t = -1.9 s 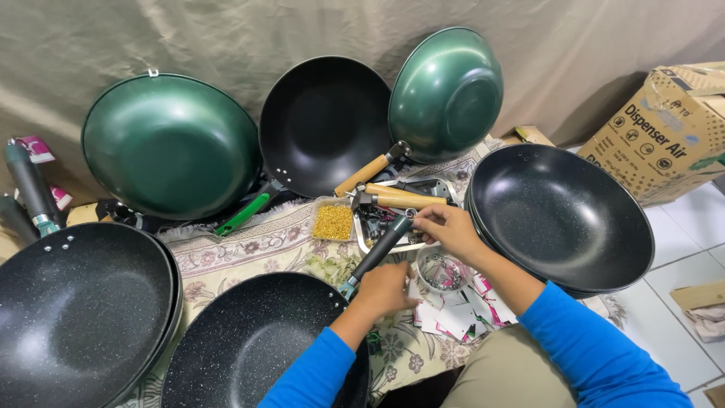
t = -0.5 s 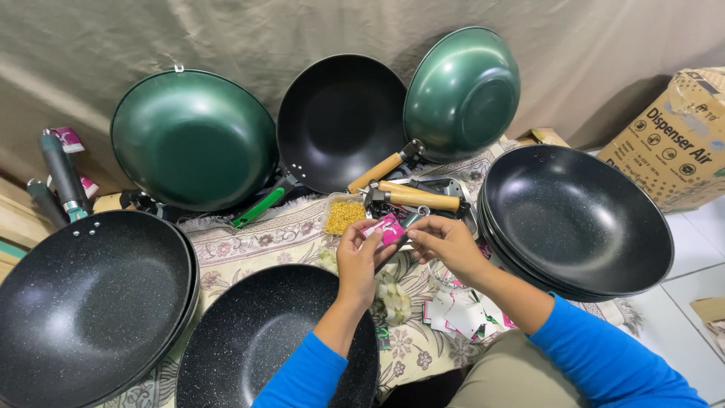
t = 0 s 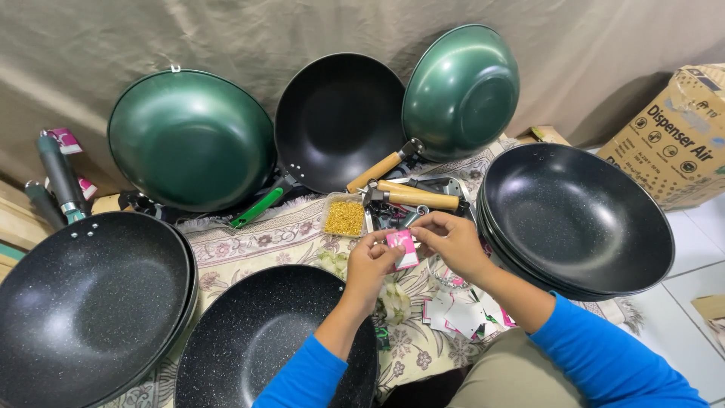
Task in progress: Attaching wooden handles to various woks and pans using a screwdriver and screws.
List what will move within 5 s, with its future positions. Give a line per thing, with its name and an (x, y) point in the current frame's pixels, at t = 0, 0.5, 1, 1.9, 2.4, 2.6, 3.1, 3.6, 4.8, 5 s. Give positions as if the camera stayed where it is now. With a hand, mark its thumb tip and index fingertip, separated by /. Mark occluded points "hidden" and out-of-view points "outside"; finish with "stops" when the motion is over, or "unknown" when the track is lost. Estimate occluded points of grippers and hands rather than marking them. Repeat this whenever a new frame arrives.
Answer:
left hand: (404, 247)/(394, 235) (409, 253)/(400, 232) (409, 256)/(400, 234) (395, 247)/(400, 234) (402, 246)/(395, 232) (402, 246)/(393, 228) (398, 244)/(387, 237) (400, 246)/(386, 240) (388, 246)/(368, 239) (387, 245)/(367, 238)
right hand: (412, 232)/(413, 228) (410, 237)/(409, 232) (410, 237)/(408, 235) (409, 238)/(409, 238) (407, 241)/(405, 241) (408, 242)/(406, 242) (404, 243)/(401, 240) (407, 242)/(403, 239) (403, 252)/(399, 245) (404, 251)/(399, 244)

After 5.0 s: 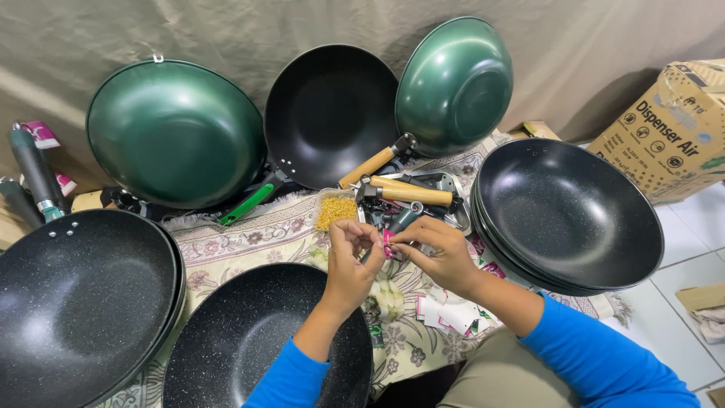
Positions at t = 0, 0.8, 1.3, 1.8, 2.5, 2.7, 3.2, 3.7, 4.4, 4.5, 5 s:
pink and white paper tag: (387, 244) (388, 254) (394, 250) (400, 252) (395, 250) (394, 251) (387, 249) (383, 247) (390, 251) (392, 253) (432, 249)
left hand: (381, 240)/(361, 233) (382, 244)/(360, 236) (393, 250)/(395, 236) (405, 246)/(398, 241) (396, 241)/(392, 246) (390, 242)/(386, 248) (372, 236)/(369, 242) (354, 225)/(356, 228) (384, 235)/(384, 239) (386, 237)/(385, 241) (398, 258)/(371, 226)
right hand: (398, 246)/(393, 239) (393, 256)/(392, 245) (397, 250)/(396, 240) (399, 245)/(399, 235) (395, 246)/(394, 228) (391, 253)/(390, 224) (393, 248)/(395, 219) (395, 244)/(394, 233) (394, 244)/(393, 232) (391, 246)/(390, 238) (409, 233)/(410, 227)

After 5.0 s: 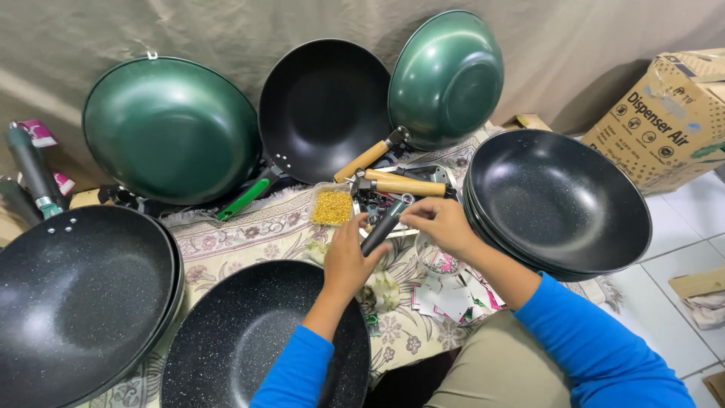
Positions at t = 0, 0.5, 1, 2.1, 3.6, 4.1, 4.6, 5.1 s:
black speckled wok with dark handle: (266, 340) (260, 354) (261, 354) (258, 355) stops
pink and white paper tag: (426, 238) hidden hidden hidden (401, 220) (408, 223) (403, 218) (402, 213)
left hand: (392, 247)/(366, 216) (367, 247)/(351, 237) (365, 248)/(350, 237) (367, 250)/(351, 240) (395, 212)/(392, 208) (396, 210)/(390, 207) (394, 206)/(390, 207) (393, 206)/(389, 198)
right hand: (403, 223)/(404, 216) (406, 212)/(407, 206) (401, 204)/(402, 200) (395, 203)/(393, 203) (396, 208)/(393, 207) (395, 209)/(393, 206) (401, 205)/(402, 198) (403, 211)/(398, 196)

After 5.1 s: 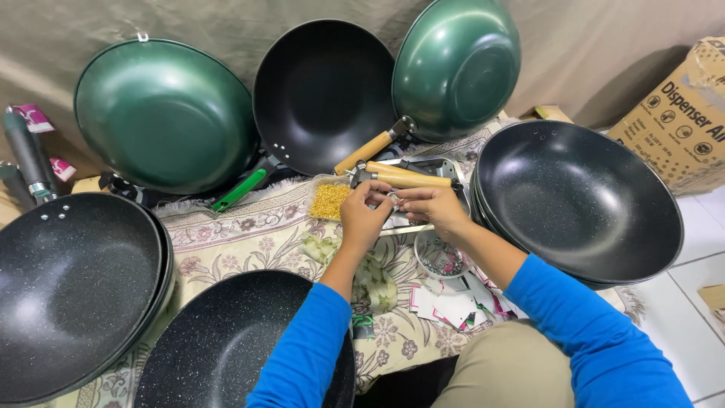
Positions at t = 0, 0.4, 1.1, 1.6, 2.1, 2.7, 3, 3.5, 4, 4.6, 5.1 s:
pink and white paper tag: (402, 210) (403, 208) (409, 209) (412, 210) (408, 204) (405, 195) (403, 195) (408, 204) (408, 204) (407, 202) (401, 194)
left hand: (392, 203)/(389, 194) (393, 197)/(399, 187) (400, 204)/(395, 195) (400, 201)/(390, 183) (399, 202)/(393, 184) (397, 203)/(400, 186) (396, 201)/(400, 183) (395, 200)/(401, 183) (396, 204)/(398, 182) stops

